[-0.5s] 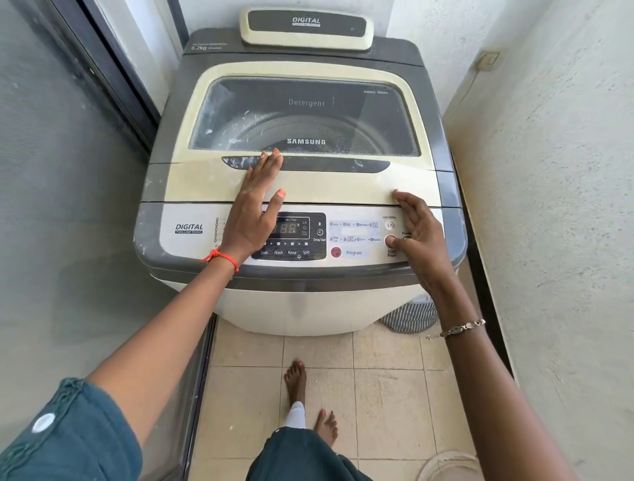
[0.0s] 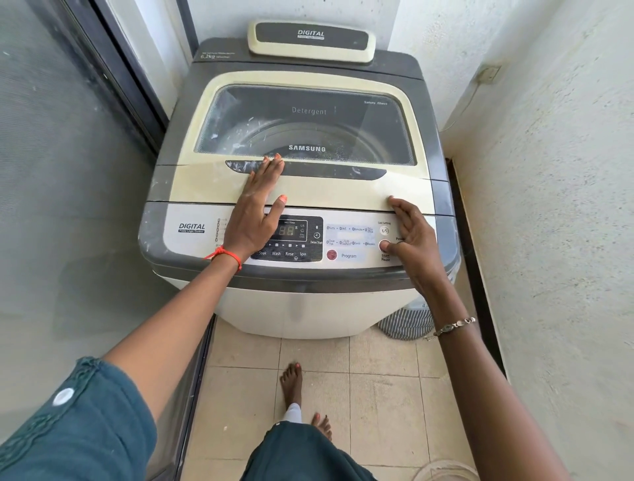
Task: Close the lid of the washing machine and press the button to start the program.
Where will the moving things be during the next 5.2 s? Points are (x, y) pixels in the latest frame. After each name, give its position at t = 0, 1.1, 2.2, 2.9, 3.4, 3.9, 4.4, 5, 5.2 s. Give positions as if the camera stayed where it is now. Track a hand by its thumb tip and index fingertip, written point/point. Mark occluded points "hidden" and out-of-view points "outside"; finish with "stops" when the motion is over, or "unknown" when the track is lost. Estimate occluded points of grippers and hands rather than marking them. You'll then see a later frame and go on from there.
left hand: (282, 195)/(279, 159) (283, 199)/(278, 159) (284, 200)/(278, 158) (287, 200)/(280, 157) (284, 194)/(280, 155) (286, 193)/(281, 155) (291, 130)/(269, 103) (293, 135)/(268, 111) (293, 139)/(268, 113)
right hand: (382, 250)/(388, 204) (385, 250)/(388, 207) (386, 249)/(389, 206) (385, 248)/(386, 205) (379, 245)/(381, 205) (380, 248)/(378, 207) (360, 143)/(363, 122) (347, 137)/(358, 120) (346, 138)/(357, 121)

